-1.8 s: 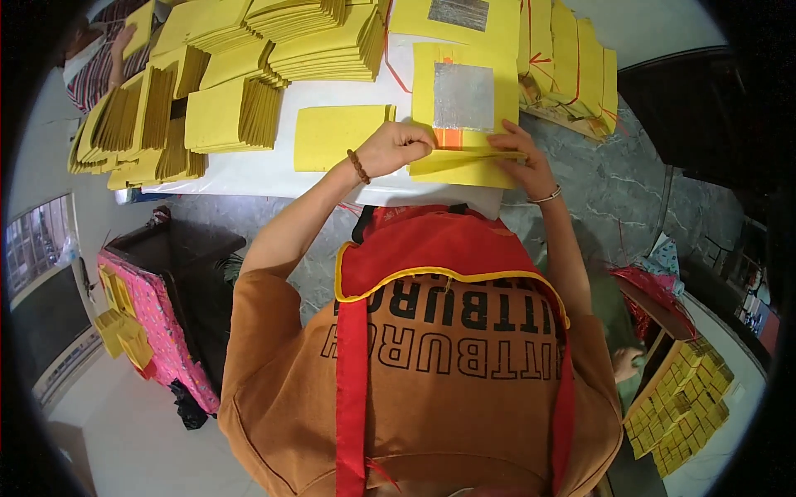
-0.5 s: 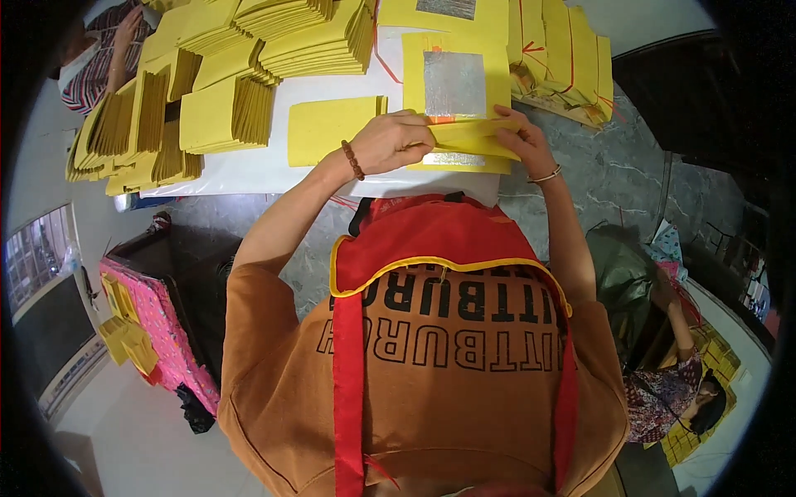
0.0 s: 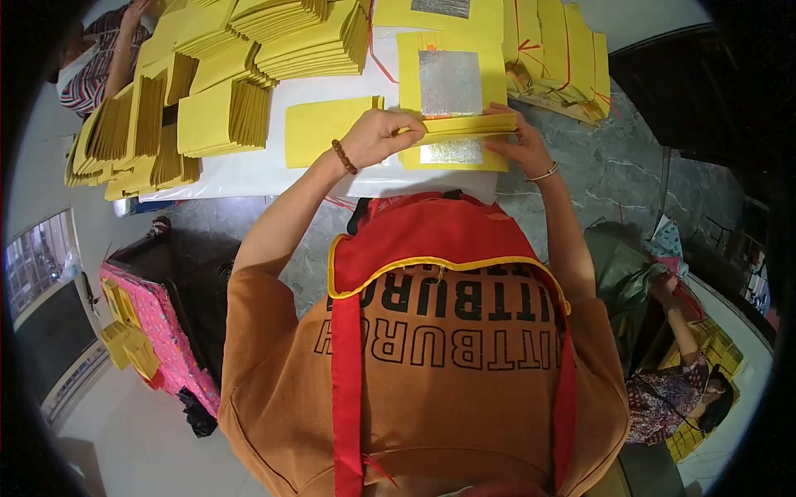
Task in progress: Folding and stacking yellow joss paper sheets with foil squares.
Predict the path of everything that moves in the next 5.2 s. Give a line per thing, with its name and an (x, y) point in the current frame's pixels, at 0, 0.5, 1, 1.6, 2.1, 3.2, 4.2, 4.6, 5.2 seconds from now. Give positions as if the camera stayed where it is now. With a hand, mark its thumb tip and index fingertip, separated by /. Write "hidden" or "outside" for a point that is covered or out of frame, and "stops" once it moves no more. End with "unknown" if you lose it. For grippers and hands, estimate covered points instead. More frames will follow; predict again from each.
sheaf of yellow joss paper with foil squares: (453, 92) (453, 92) (453, 93) (452, 92) (452, 88) (480, 66) (492, 34) (446, 90) (445, 89)
left hand: (417, 138)/(417, 136) (416, 138)/(418, 138) (420, 139)/(420, 137) (417, 132)/(417, 133) (418, 140)/(418, 109) (421, 155)/(418, 153) (416, 157)/(414, 155) (393, 145)/(391, 147) (434, 132)/(429, 131)
right hand: (487, 146)/(486, 114) (487, 146)/(485, 115) (488, 146)/(486, 115) (489, 142)/(486, 113) (493, 123)/(487, 113) (521, 91)/(515, 85) (537, 65)/(532, 56) (491, 131)/(485, 119) (486, 130)/(484, 115)

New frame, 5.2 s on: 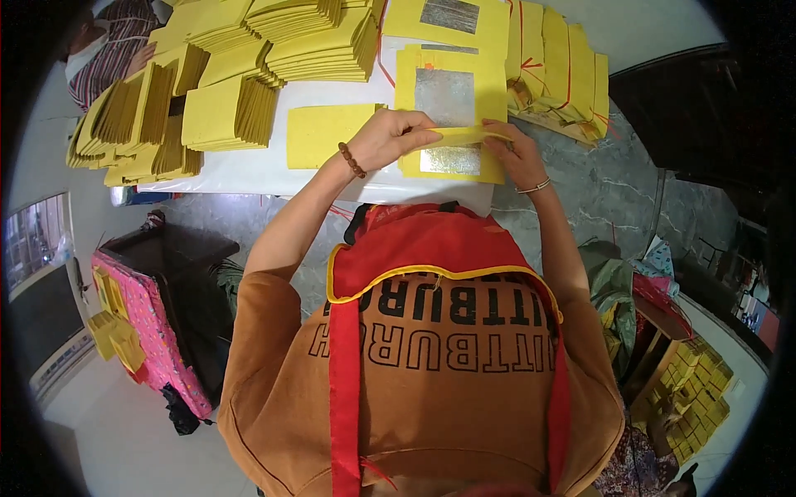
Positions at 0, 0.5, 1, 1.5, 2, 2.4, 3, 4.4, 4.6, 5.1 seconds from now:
sheaf of yellow joss paper with foil squares: (448, 101) (446, 109) (447, 93) (361, 14) (460, 83) (460, 103) (456, 110) (462, 118) (468, 126) (397, 134)
left hand: (435, 141)/(430, 140) (425, 143)/(426, 147) (409, 110)/(412, 109) (329, 11)/outside (428, 134)/(442, 124) (434, 153)/(450, 144) (434, 176)/(446, 163) (474, 142)/(476, 120) (450, 103)/(437, 59) (429, 68)/(438, 34)
right hand: (485, 143)/(484, 128) (494, 140)/(509, 108) (500, 150)/(508, 126) (501, 147)/(502, 134) (501, 149)/(501, 136) (500, 147)/(501, 132) (495, 148)/(507, 124) (507, 113)/(474, 103) (503, 107)/(469, 87) (483, 106)/(426, 102)

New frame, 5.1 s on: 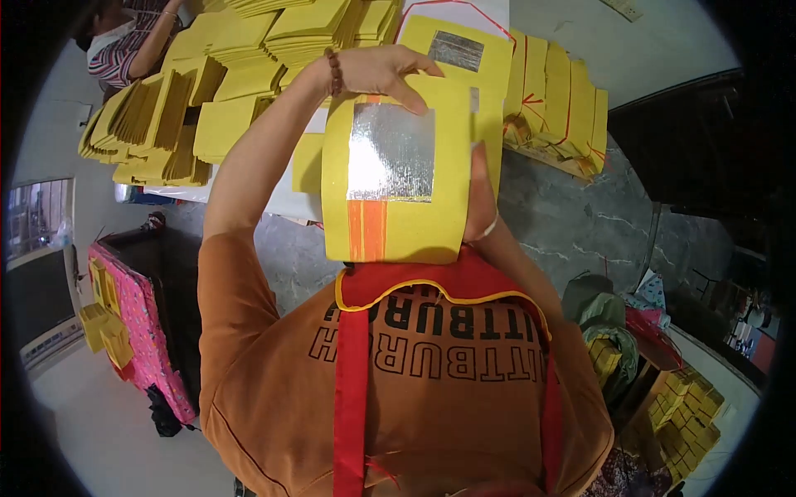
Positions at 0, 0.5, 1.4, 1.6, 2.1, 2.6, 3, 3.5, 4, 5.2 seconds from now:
sheaf of yellow joss paper with foil squares: (397, 168) (460, 138) (443, 116) (422, 110) (455, 147) (455, 156) stops
left hand: (431, 108)/(442, 74) (409, 113)/(408, 85) (438, 96)/(446, 80) (422, 101)/(431, 87) (477, 165)/(475, 144) (481, 174)/(467, 141) (467, 152)/(466, 147) (483, 173)/(483, 137) (488, 185)/(485, 140) (488, 180)/(479, 143)
right hand: (479, 144)/(426, 138) (509, 167)/(526, 135) (488, 163)/(496, 138) (453, 186)/(454, 152) (489, 142)/(460, 129) (476, 144)/(457, 145) (479, 142)/(462, 141) (489, 152)/(467, 139) (489, 154)/(469, 138) (478, 150)/(458, 148)

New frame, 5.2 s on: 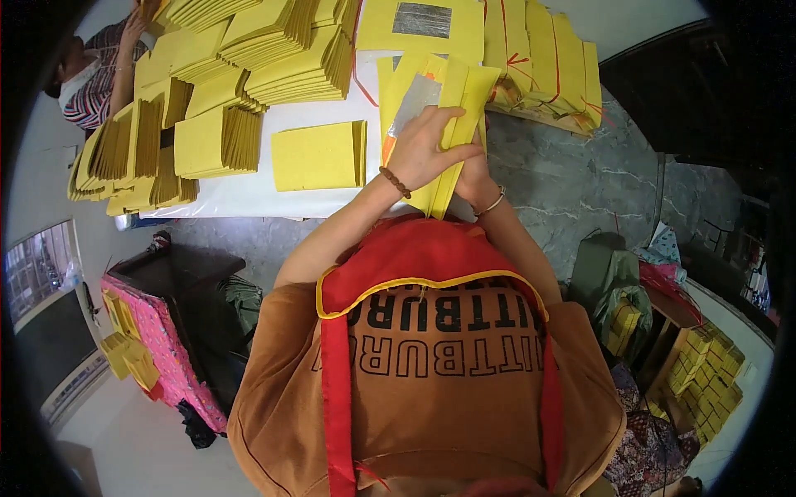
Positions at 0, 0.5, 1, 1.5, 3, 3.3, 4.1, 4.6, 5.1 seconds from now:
left hand: (474, 151)/(459, 112) (454, 125)/(456, 100) (471, 149)/(460, 111) (453, 126)/(457, 102) (471, 147)/(461, 108) (465, 145)/(458, 110) (471, 149)/(462, 110) (461, 142)/(456, 114) (455, 139)/(458, 117)
right hand: (462, 120)/(441, 121) (474, 113)/(444, 105) (471, 116)/(443, 107) (473, 112)/(442, 105) (469, 119)/(446, 104) (474, 117)/(443, 107) (476, 112)/(450, 98) (476, 115)/(443, 106) (474, 116)/(441, 108)

